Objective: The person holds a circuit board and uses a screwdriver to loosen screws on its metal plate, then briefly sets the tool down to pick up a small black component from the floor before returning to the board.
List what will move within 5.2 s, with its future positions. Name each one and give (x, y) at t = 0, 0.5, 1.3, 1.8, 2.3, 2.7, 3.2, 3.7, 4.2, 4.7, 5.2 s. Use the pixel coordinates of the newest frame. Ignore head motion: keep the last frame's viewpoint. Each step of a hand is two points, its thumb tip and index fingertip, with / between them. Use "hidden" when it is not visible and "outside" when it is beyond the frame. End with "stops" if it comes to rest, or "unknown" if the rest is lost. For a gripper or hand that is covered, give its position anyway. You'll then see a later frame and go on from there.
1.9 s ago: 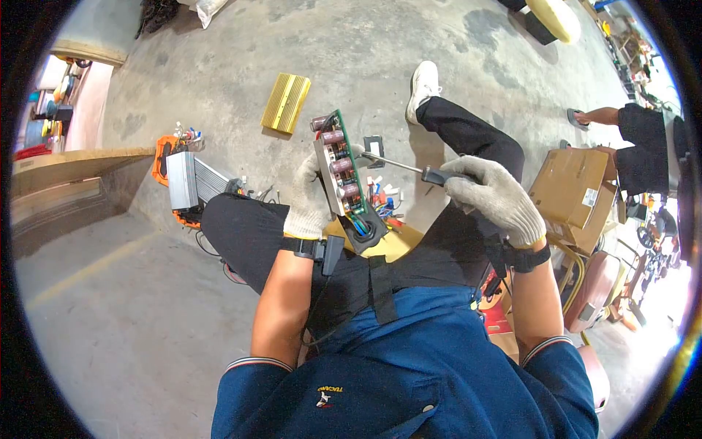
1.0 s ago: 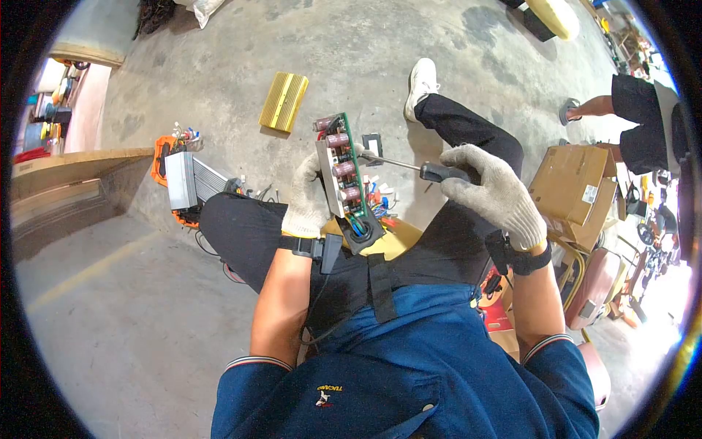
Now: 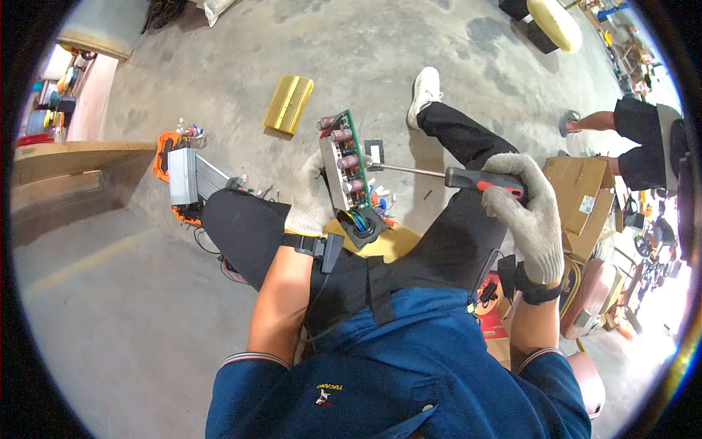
black and red screwdriver: (456, 177) (432, 182) (423, 180) (433, 177) (434, 179) (430, 182) (421, 188) (423, 185) (422, 182) stops
left hand: (322, 143)/(339, 129) (328, 146)/(346, 133) (326, 146)/(350, 137) (332, 150)/(354, 144) (331, 151)/(351, 147) (327, 149)/(351, 146) (332, 146)/(360, 140) (330, 142)/(352, 136) stops
right hand: (489, 194)/(489, 172) (462, 197)/(467, 167) (454, 198)/(458, 165) (460, 190)/(469, 149) (453, 197)/(468, 153) (453, 203)/(464, 157) (452, 199)/(467, 160) (453, 197)/(468, 155) (452, 199)/(466, 153) (457, 194)/(469, 149) (455, 190)/(462, 152)

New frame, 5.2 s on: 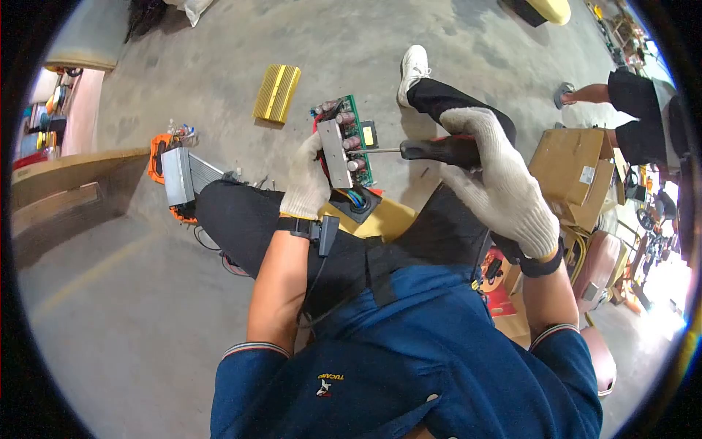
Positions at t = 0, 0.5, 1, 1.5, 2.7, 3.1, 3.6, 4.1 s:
black and red screwdriver: (415, 149) (410, 149) (413, 149) (414, 148) (412, 147) (413, 147) (408, 142) (450, 91)
left hand: (325, 125)/(343, 117) (322, 126)/(344, 115) (325, 127)/(343, 118) (325, 125)/(344, 118) (329, 127)/(340, 116) (330, 131)/(336, 116) (329, 129)/(342, 120) (309, 129)/(324, 114)
right hand: (450, 160)/(454, 120) (446, 162)/(448, 123) (453, 164)/(449, 132) (452, 166)/(449, 134) (444, 165)/(440, 134) (452, 162)/(444, 129) (445, 154)/(435, 120) (485, 88)/(479, 80)

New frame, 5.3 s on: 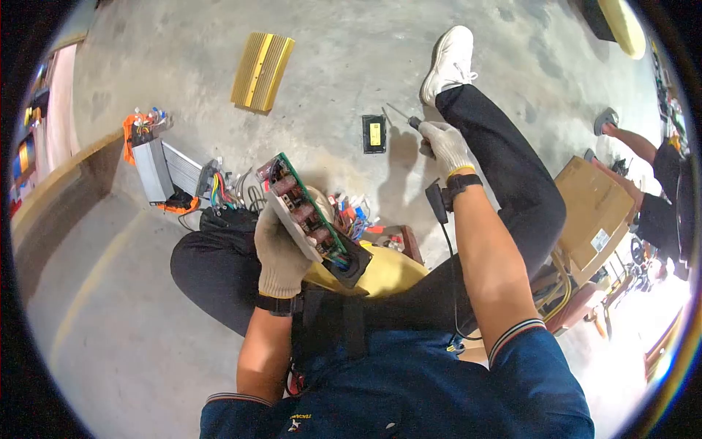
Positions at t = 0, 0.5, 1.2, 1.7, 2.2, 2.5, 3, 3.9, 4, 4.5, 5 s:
green circuit board with metal plate: (307, 217) (308, 215) (309, 215) (309, 213) (305, 215) (306, 251) (341, 290) (349, 293) (348, 289) (349, 292) (346, 276)
black and red screwdriver: (415, 123) (366, 116) (375, 89) (375, 87) (401, 97) (459, 221) (463, 311) (468, 317) (468, 315) (467, 322) (466, 315)
left hand: (268, 197)/(284, 181) (273, 198)/(293, 179) (271, 197)/(297, 180) (269, 199)/(296, 180) (269, 190)/(290, 173) (270, 223)/(276, 197) (304, 275)/(358, 245) (317, 275)/(357, 253) (319, 271)/(356, 249) (318, 275)/(357, 251) (305, 252)/(359, 236)
right hand: (422, 126)/(421, 129) (370, 116)/(372, 119) (378, 90)/(381, 94) (378, 87)/(384, 93) (409, 99)/(413, 104) (494, 232)/(484, 214) (499, 316)/(490, 303) (501, 323)/(492, 307) (500, 322)/(490, 307) (493, 333)/(488, 312) (488, 328)/(489, 303)

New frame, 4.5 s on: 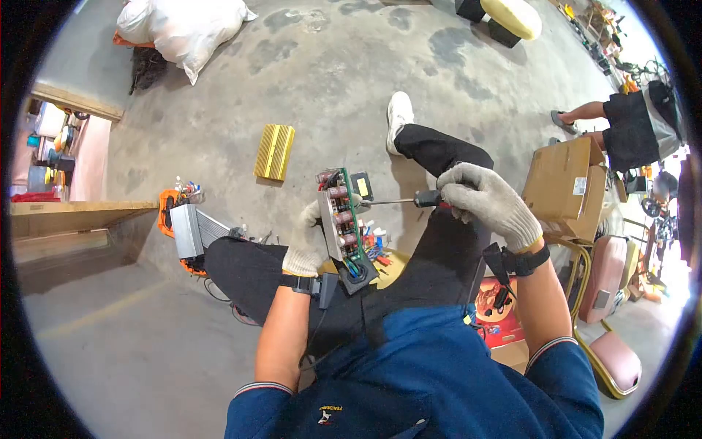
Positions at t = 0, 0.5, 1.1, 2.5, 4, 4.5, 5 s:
green circuit board with metal plate: (343, 223) (342, 221) (343, 220) (343, 225) (332, 207) stops
black and red screwdriver: (427, 199) (425, 198) (420, 202) (420, 198) (412, 200) (397, 199) (386, 198)
left hand: (319, 199)/(342, 190) (311, 196)/(345, 189) (323, 197)/(343, 187) (320, 193)/(352, 193) (313, 190)/(322, 174) (310, 190)/(318, 175) (301, 191)/(315, 172)
right hand: (447, 191)/(442, 192) (444, 193)/(441, 189) (441, 207)/(437, 193) (444, 195)/(442, 179) (447, 208)/(449, 179) (429, 208)/(431, 181) (416, 208)/(421, 179)

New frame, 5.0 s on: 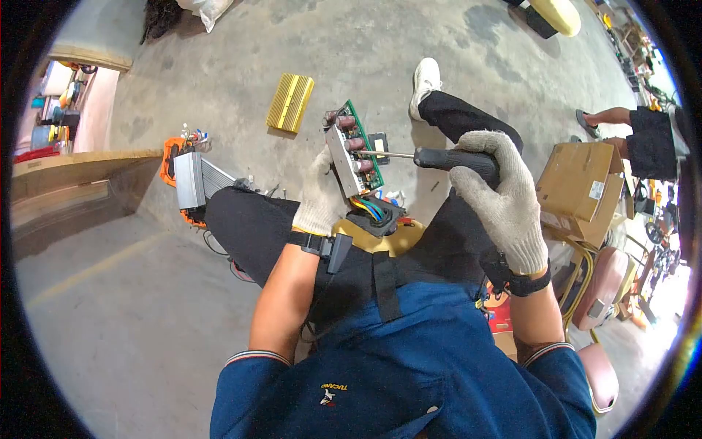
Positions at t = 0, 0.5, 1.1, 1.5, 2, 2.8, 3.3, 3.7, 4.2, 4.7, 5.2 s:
black and red screwdriver: (428, 158) (424, 157) (418, 154) (414, 151) (404, 165) (424, 166) (415, 168) (416, 166) stops
left hand: (328, 139)/(344, 122) (330, 139)/(345, 124) (334, 142)/(350, 127) (335, 144)/(353, 135) (344, 150)/(355, 140) (340, 147)/(347, 126) (343, 150)/(354, 136) (342, 150)/(353, 138) (350, 155)/(350, 128) (347, 156)/(356, 139) (346, 153)/(350, 128)
right hand: (459, 174)/(468, 143) (453, 177)/(461, 144) (448, 174)/(455, 136) (436, 162)/(455, 123) (441, 200)/(429, 179) (456, 181)/(465, 161) (453, 196)/(445, 170) (452, 196)/(447, 167) (445, 182)/(471, 152) (453, 196)/(451, 171) (451, 184)/(469, 151)

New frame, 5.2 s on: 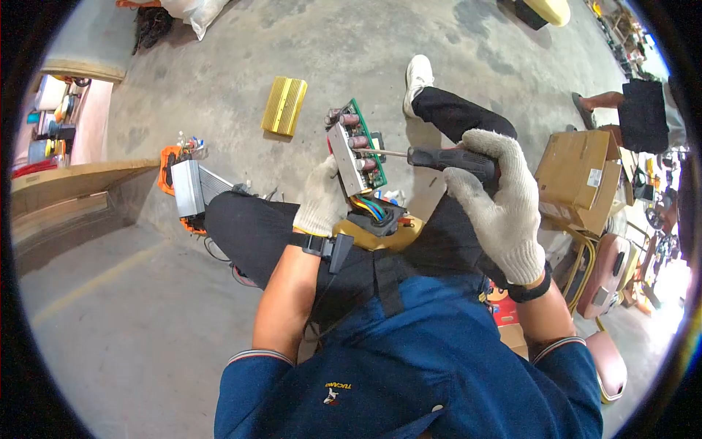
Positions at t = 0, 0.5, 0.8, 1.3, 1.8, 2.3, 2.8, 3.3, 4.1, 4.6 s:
black and red screwdriver: (421, 158) (425, 160) (420, 165) (415, 165) (431, 166) (462, 160) (451, 165) (448, 166) stops
left hand: (345, 150)/(348, 126) (348, 151)/(354, 136) (342, 152)/(351, 132) (347, 150)/(354, 135) (343, 153)/(346, 127) (332, 150)/(369, 136) (334, 155)/(360, 136) (342, 155)/(366, 140) (337, 153)/(356, 134) (337, 156)/(357, 136)
right hand: (453, 174)/(469, 141) (453, 179)/(474, 148) (454, 197)/(464, 168) (444, 199)/(454, 168) (467, 188)/(480, 158) (495, 178)/(506, 154) (482, 185)/(492, 159) (480, 188)/(489, 160) unknown

